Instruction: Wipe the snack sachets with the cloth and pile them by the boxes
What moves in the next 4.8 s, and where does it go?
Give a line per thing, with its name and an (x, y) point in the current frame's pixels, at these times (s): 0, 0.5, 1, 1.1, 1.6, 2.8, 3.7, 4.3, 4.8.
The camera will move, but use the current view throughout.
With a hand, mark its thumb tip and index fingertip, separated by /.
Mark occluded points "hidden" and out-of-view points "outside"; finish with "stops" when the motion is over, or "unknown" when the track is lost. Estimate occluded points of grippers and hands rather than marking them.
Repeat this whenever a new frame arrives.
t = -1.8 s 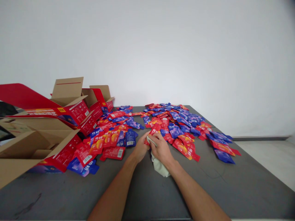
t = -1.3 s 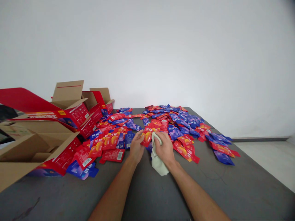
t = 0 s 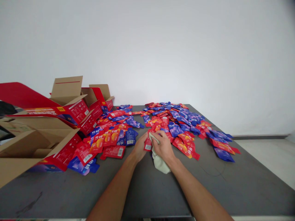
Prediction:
pale green cloth: (159, 161) (162, 166) (162, 163) (163, 164) (164, 166) (163, 166) (160, 160) (161, 165) (159, 160)
red snack sachet: (149, 141) (143, 132) (125, 141) stops
red snack sachet: hidden (154, 130) (154, 130) (154, 130) (150, 132) (148, 134) (151, 133) (152, 133) (149, 132)
left hand: (148, 134)/(153, 132) (145, 133)/(144, 128) (142, 137)/(144, 131) (148, 138)/(149, 131) (149, 139)/(150, 140) (150, 140)/(147, 134) (153, 141)/(152, 128) (152, 143)/(155, 130) (148, 139)/(145, 127)
right hand: (154, 139)/(150, 134) (152, 143)/(147, 141) (158, 140)/(156, 132) (157, 141)/(154, 133) (156, 143)/(152, 139) (157, 142)/(156, 137) (155, 138)/(152, 134) (152, 141)/(147, 138) (157, 136)/(154, 132)

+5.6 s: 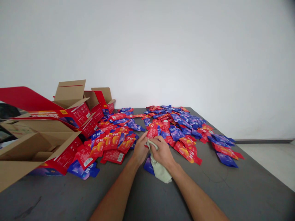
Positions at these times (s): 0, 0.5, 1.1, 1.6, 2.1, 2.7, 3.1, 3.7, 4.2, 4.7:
pale green cloth: (160, 169) (162, 169) (160, 167) (164, 167) (164, 171) (164, 168) (161, 169) (162, 175) (161, 166) (160, 167)
red snack sachet: (151, 135) (153, 135) (154, 136) (125, 133) (127, 139) stops
blue snack sachet: (149, 166) (149, 166) (149, 166) (149, 166) (153, 165) (152, 156) (148, 149) (148, 141) (151, 149) (147, 142)
left hand: (148, 137)/(149, 130) (150, 138)/(151, 131) (153, 140)/(154, 133) (135, 136)/(135, 129) (155, 152)/(157, 147) (149, 146)/(149, 145) (147, 140)/(147, 138) (146, 137)/(147, 133) (152, 140)/(154, 139) (148, 142)/(143, 134)
right hand: (152, 144)/(148, 141) (154, 143)/(150, 139) (157, 141)/(153, 137) (160, 142)/(157, 139) (159, 145)/(157, 145) (159, 143)/(156, 140) (155, 144)/(151, 141) (150, 151)/(144, 150) (158, 142)/(153, 138) (156, 143)/(152, 139)

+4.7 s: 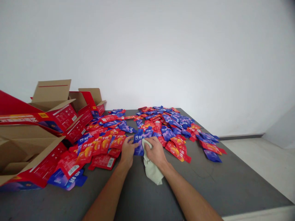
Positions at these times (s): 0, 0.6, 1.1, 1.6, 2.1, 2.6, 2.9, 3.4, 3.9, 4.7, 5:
pale green cloth: (152, 168) (150, 168) (153, 164) (153, 174) (156, 174) (157, 174) (157, 174) (153, 171) (154, 166) (152, 171) (150, 170)
blue snack sachet: (139, 144) (139, 150) (143, 148) (138, 139) (117, 141) stops
blue snack sachet: hidden hidden hidden hidden (145, 159) (148, 151) (148, 149) (140, 149) (143, 150) (137, 142) (141, 141)
left hand: (139, 144)/(134, 136) (141, 140)/(144, 140) (143, 141)/(147, 140) (140, 141)/(138, 133) (138, 144)/(139, 138) (148, 156)/(152, 145) (146, 156)/(149, 143) (140, 151)/(145, 141) (143, 156)/(148, 138) (137, 140)/(134, 134) (141, 142)/(141, 137)
right hand: (147, 144)/(143, 141) (145, 144)/(141, 140) (152, 140)/(148, 136) (145, 147)/(140, 145) (149, 148)/(147, 147) (154, 147)/(154, 145) (154, 147)/(154, 145) (148, 146)/(146, 140) (150, 142)/(148, 137) (146, 144)/(143, 141) (144, 146)/(140, 142)

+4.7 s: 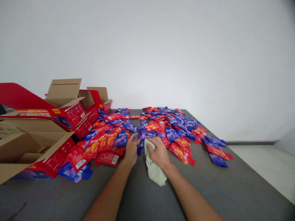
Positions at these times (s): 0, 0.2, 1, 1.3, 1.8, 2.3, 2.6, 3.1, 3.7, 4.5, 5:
pale green cloth: (155, 170) (154, 169) (154, 175) (156, 173) (159, 176) (159, 176) (159, 176) (158, 175) (156, 172) (157, 163) (154, 169)
blue snack sachet: (142, 141) (145, 140) (146, 140) (130, 133) (117, 141) stops
blue snack sachet: hidden hidden hidden (147, 137) (148, 138) (149, 141) (150, 141) (150, 140) (148, 138) (148, 144) (141, 139)
left hand: (141, 139)/(138, 133) (145, 141)/(145, 136) (144, 141)/(147, 136) (134, 138)/(133, 130) (146, 147)/(150, 140) (147, 148)/(151, 141) (148, 153)/(153, 145) (147, 149)/(150, 139) (144, 150)/(148, 137) (146, 153)/(152, 137) (140, 140)/(138, 134)
right hand: (150, 144)/(147, 140) (148, 145)/(144, 141) (145, 148)/(141, 146) (149, 148)/(145, 145) (152, 150)/(150, 150) (152, 150)/(150, 148) (153, 150)/(150, 147) (152, 148)/(150, 147) (149, 146)/(145, 144) (157, 139)/(154, 134) (149, 143)/(146, 140)

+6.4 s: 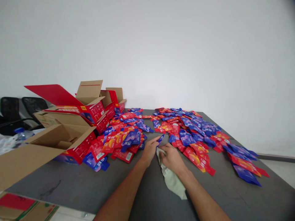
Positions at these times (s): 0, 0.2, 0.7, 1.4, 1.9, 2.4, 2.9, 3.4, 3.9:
pale green cloth: (172, 180) (171, 181) (172, 179) (175, 177) (175, 178) (172, 174) (173, 169) (172, 166) (169, 169)
blue snack sachet: (160, 140) (159, 140) (128, 136) stops
blue snack sachet: hidden hidden (173, 139) (174, 139) (172, 140) (162, 141) (163, 143) (162, 146) (162, 143)
left hand: (160, 144)/(162, 137) (158, 144)/(161, 136) (144, 137)/(144, 132) (171, 140)/(173, 136) (171, 143)/(171, 137) (160, 152)/(160, 142) (161, 153)/(163, 137) (161, 154)/(165, 139) (160, 149)/(162, 138)
right hand: (161, 152)/(157, 150) (161, 153)/(157, 150) (163, 151)/(159, 150) (172, 150)/(171, 147) (172, 151)/(172, 147) (166, 148)/(162, 144) (171, 143)/(168, 138) (171, 143)/(168, 138) (168, 144)/(165, 140)

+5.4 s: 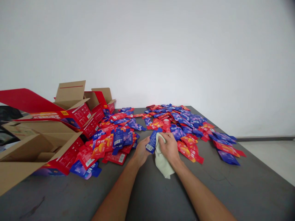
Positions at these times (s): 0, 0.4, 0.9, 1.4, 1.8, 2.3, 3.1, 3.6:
pale green cloth: (163, 162) (161, 168) (161, 172) (160, 172) (164, 171) (167, 168) (165, 165) (163, 169)
blue snack sachet: (153, 141) (153, 141) (141, 132) (117, 132) (118, 137) stops
red snack sachet: hidden hidden hidden hidden (159, 124) (159, 123) (152, 136) (152, 135)
left hand: (150, 138)/(154, 137) (152, 139)/(156, 137) (143, 137)/(141, 130) (122, 137)/(118, 131) (142, 135)/(143, 130) (159, 131)/(159, 123) (152, 134)/(152, 136) (156, 144)/(154, 130)
right hand: (161, 137)/(158, 133) (156, 142)/(152, 139) (151, 147)/(147, 143) (152, 147)/(148, 143) (158, 145)/(155, 142) (163, 143)/(161, 142) (160, 140)/(157, 137) (155, 145)/(150, 143)

